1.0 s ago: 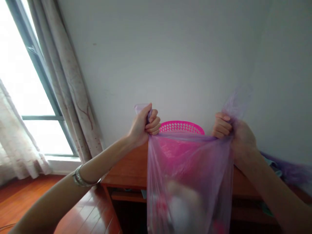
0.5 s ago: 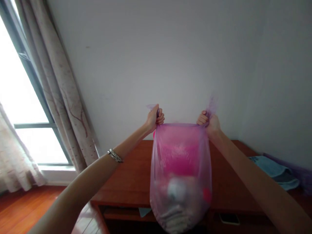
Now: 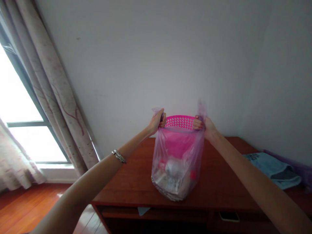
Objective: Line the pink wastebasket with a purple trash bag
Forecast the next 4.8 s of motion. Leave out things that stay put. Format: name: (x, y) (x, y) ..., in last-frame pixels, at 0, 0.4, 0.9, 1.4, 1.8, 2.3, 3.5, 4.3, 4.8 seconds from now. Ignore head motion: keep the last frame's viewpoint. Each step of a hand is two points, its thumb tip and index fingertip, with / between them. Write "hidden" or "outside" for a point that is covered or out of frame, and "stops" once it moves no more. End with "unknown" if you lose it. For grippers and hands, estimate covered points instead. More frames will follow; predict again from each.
filled purple trash bag: (176, 166) (177, 164) (177, 165) (178, 166) (179, 166) (181, 168) (180, 169) (179, 179) (176, 180)
left hand: (166, 108)/(162, 121) (185, 125)/(177, 131) (189, 127)/(187, 129) unknown
right hand: (195, 118)/(198, 121) (192, 129)/(192, 130) (181, 138)/(188, 137) unknown

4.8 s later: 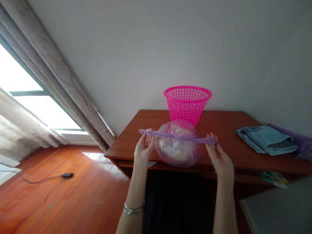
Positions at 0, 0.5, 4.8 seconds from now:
filled purple trash bag: (178, 144) (179, 141) (234, 108)
pink perforated wastebasket: (187, 106) (187, 106) (186, 118)
blue patterned towel: (267, 140) (267, 140) (235, 57)
left hand: (146, 135)/(147, 129) (147, 124)/(149, 119) (162, 105)/(164, 106)
right hand: (217, 144)/(216, 137) (222, 132)/(219, 125) (211, 101)/(208, 95)

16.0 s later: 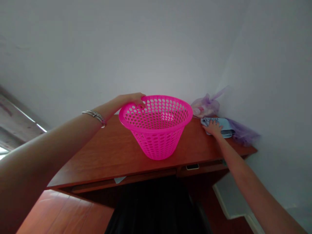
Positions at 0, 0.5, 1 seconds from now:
empty purple trash bag: (244, 133) (240, 130) (251, 129)
left hand: (147, 107)/(147, 103) (148, 102)/(142, 94) (128, 101)/(134, 90)
right hand: (202, 125)/(211, 120) (242, 135)/(240, 125) (256, 110)/(254, 110)

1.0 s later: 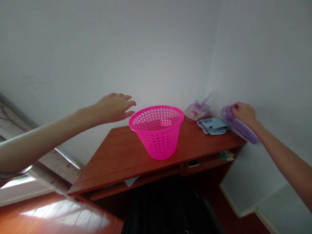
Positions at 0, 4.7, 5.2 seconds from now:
empty purple trash bag: (238, 124) outside (143, 57)
left hand: (136, 113)/(139, 105) outside (82, 9)/(93, 21)

